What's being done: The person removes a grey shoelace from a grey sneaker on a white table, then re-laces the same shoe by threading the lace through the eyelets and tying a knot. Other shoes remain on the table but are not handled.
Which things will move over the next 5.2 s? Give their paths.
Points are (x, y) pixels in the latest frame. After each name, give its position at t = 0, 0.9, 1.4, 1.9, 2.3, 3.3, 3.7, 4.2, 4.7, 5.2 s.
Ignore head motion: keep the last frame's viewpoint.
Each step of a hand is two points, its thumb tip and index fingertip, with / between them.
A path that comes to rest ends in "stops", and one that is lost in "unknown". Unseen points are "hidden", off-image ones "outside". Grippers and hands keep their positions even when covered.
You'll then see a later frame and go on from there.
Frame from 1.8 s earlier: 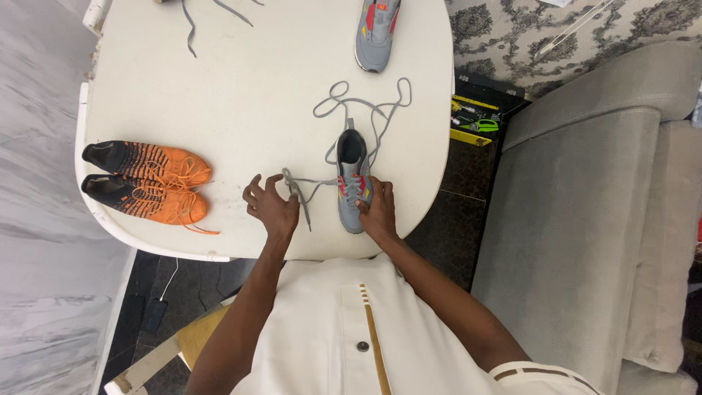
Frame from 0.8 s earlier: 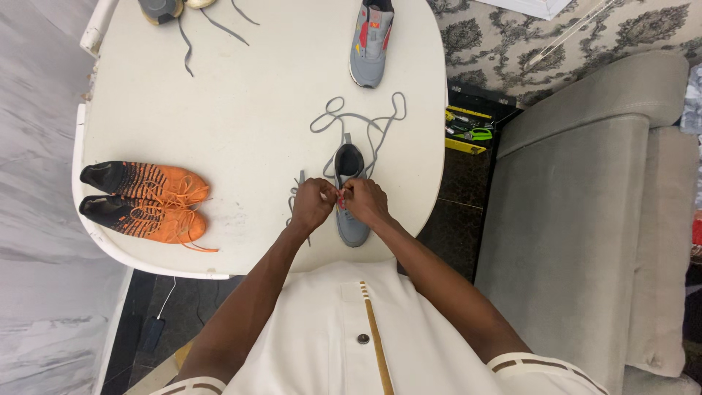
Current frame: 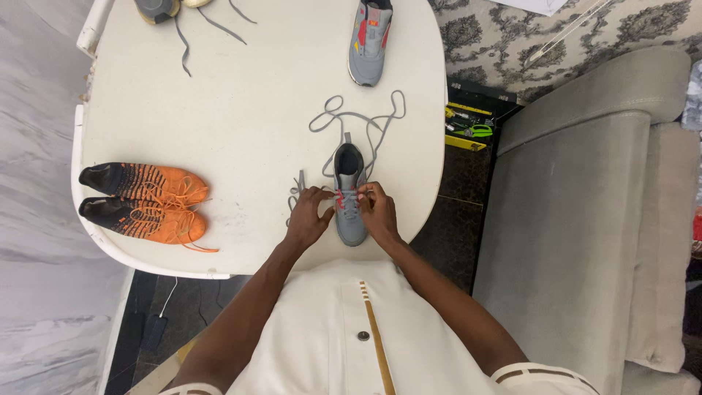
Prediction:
grey shoelace: (332, 193) (317, 197) (312, 197) (319, 192) (315, 196) (325, 191) (322, 193) (322, 201) (302, 211) (306, 207)
left hand: (333, 209)/(331, 197) (302, 184)/(303, 208) (281, 165)/(293, 183) (310, 176)/(315, 189) (292, 167)/(302, 171) (318, 184)/(324, 179) (319, 184)/(319, 185) (317, 184)/(316, 185) (238, 180)/(241, 181) (269, 208)/(271, 210)
right hand: (360, 194)/(361, 190) (334, 206)/(334, 208) (328, 214)/(327, 194) (327, 208)/(330, 211) (330, 223)/(335, 225) (354, 197)/(356, 199) (338, 183)/(361, 171) (358, 182)/(355, 178) stops

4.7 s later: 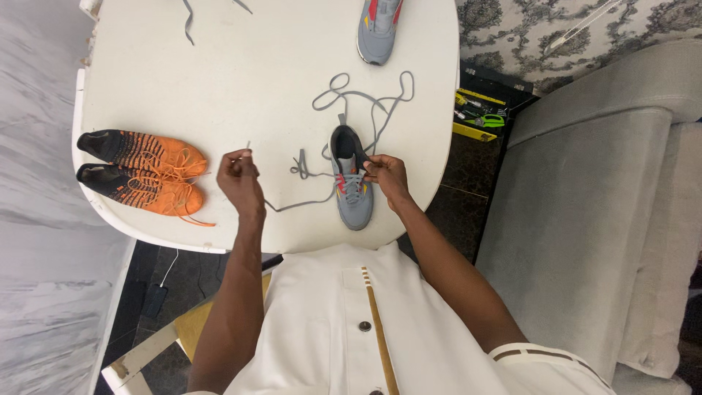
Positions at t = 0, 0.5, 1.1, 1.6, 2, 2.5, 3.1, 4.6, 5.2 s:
grey shoelace: (310, 189) (314, 186) (334, 179) (334, 178) (325, 179) (330, 178) (335, 177) (343, 174) (348, 170)
left hand: (248, 153)/(250, 154) (276, 184)/(278, 186) (353, 162)/(351, 164) (330, 157)/(334, 157) (310, 162)/(312, 166) (326, 177)/(326, 179) (333, 186)/(333, 189) (337, 178)/(331, 179) (331, 176)/(327, 177)
right hand: (366, 163)/(364, 161) (366, 162)/(364, 162) (373, 159)/(371, 167) (368, 159)/(366, 164) (364, 159)/(364, 161) (366, 157)/(365, 169) (370, 169)/(369, 165) (350, 178)/(355, 176) (375, 161)/(376, 151)

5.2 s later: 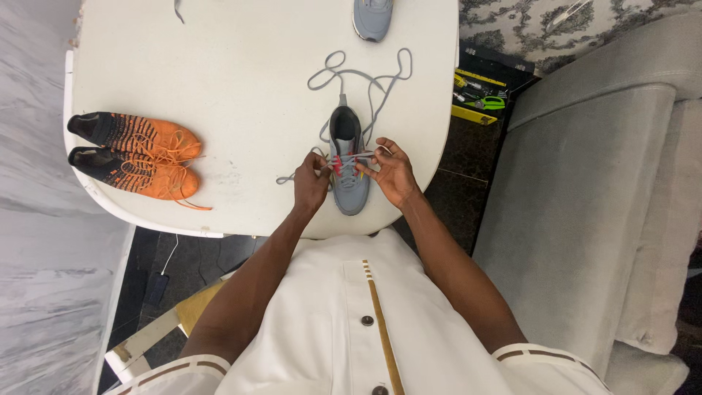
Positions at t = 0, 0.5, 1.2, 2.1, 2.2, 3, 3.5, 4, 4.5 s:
grey shoelace: (347, 160) (344, 161) (349, 158) (345, 155) (347, 153) (361, 153) (348, 167) (339, 173) (348, 166)
left hand: (330, 166)/(325, 167) (324, 162)/(320, 165) (320, 159)/(319, 156) (309, 156)/(311, 154) (308, 157)/(310, 153) (345, 154)/(326, 151) (333, 157)/(322, 160) (323, 171)/(320, 171) (333, 175)/(321, 173)
right hand: (375, 151)/(375, 140) (368, 154)/(363, 140) (374, 151)/(370, 141) (376, 139)/(370, 149) (397, 140)/(389, 141) (396, 150)/(386, 149) (371, 192)/(362, 192) (354, 199)/(349, 197) (373, 163)/(366, 173)

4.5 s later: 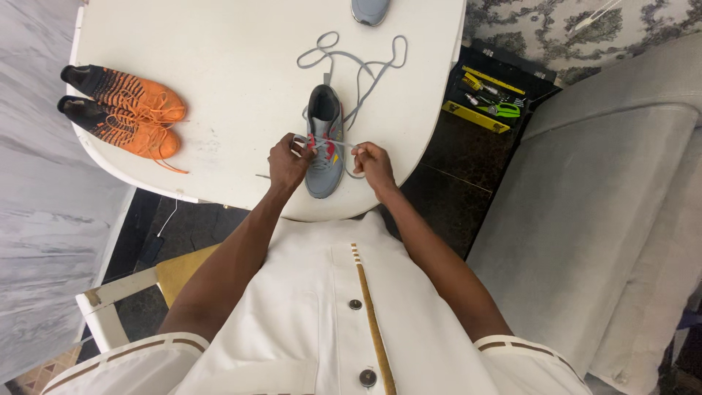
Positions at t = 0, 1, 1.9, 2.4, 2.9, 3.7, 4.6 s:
grey sneaker with red and yellow accents: (325, 142) (336, 141) (355, 146) (342, 145) (348, 148) (341, 148) (336, 151)
grey shoelace: (332, 144) (318, 140) (265, 134) (248, 129) (261, 132) (260, 139) (247, 148)
left hand: (315, 150)/(304, 147) (296, 140)/(298, 143) (189, 128)/(185, 132) (143, 123)/(140, 131) (230, 128)/(232, 120) (329, 152)/(321, 149) (316, 159)/(306, 167)
right hand: (358, 145)/(350, 154) (368, 133)/(361, 143) (347, 120)/(350, 122) (354, 134)/(356, 134) (362, 136)/(362, 140) (339, 167)/(368, 126) (335, 154)/(354, 128)

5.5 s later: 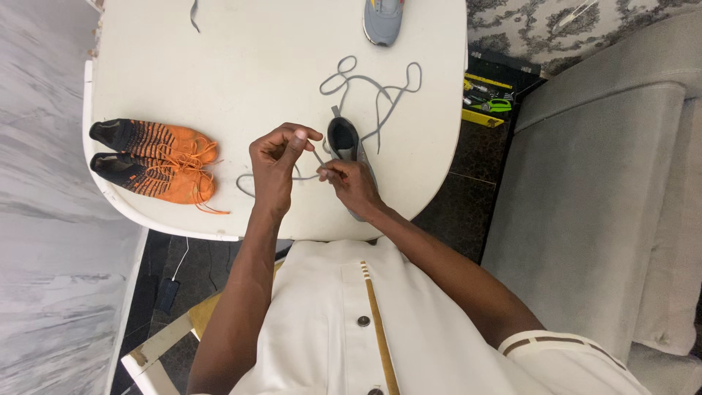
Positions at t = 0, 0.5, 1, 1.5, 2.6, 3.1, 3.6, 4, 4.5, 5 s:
grey sneaker with red and yellow accents: (351, 165) (351, 165) (354, 170) (354, 177) (355, 183) (354, 180) (353, 175) (353, 176) (349, 171) (346, 173)
grey shoelace: (310, 167) (300, 166) (305, 173) (292, 187) (299, 191) (305, 187) (360, 162) (368, 162) (362, 160) (358, 160)
left hand: (305, 129)/(312, 148) (250, 95)/(262, 88) (291, 107)/(285, 91) (345, 161)/(347, 158) (352, 170)/(349, 171) (357, 170)/(353, 169) (351, 165)/(348, 164) (345, 160)/(343, 162) (348, 158)/(354, 155) (346, 161)/(349, 154)
right hand: (321, 173)/(321, 177) (331, 205)/(339, 210) (355, 177)/(353, 173) (361, 167)/(363, 163) (363, 175)/(364, 168) (374, 158)/(368, 162) (440, 127)/(433, 134) (456, 136)/(458, 140) (409, 147)/(410, 136) (373, 155)/(376, 158)

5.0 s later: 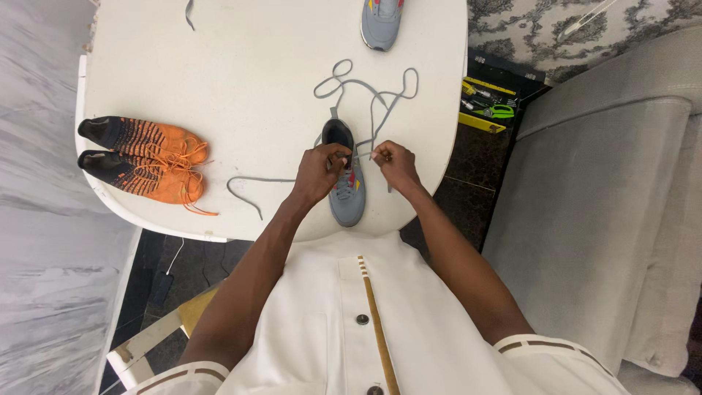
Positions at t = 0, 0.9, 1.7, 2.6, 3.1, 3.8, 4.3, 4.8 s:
grey shoelace: (356, 160) (362, 163) (355, 169) (356, 176) (354, 174) (350, 175) (335, 176) (337, 182)
left hand: (344, 161)/(347, 154) (353, 174)/(341, 174) (349, 170)/(344, 168) (348, 167)/(350, 165) (348, 175)/(346, 169) (345, 176)/(341, 169) (307, 174)/(310, 177) (335, 203)/(330, 205)
right hand: (372, 155)/(374, 158) (414, 159)/(414, 158) (362, 164)/(359, 164) (363, 164)/(362, 163) (358, 179)/(352, 159) (352, 181)/(355, 160) (349, 175)/(354, 157) (353, 169)/(356, 149)

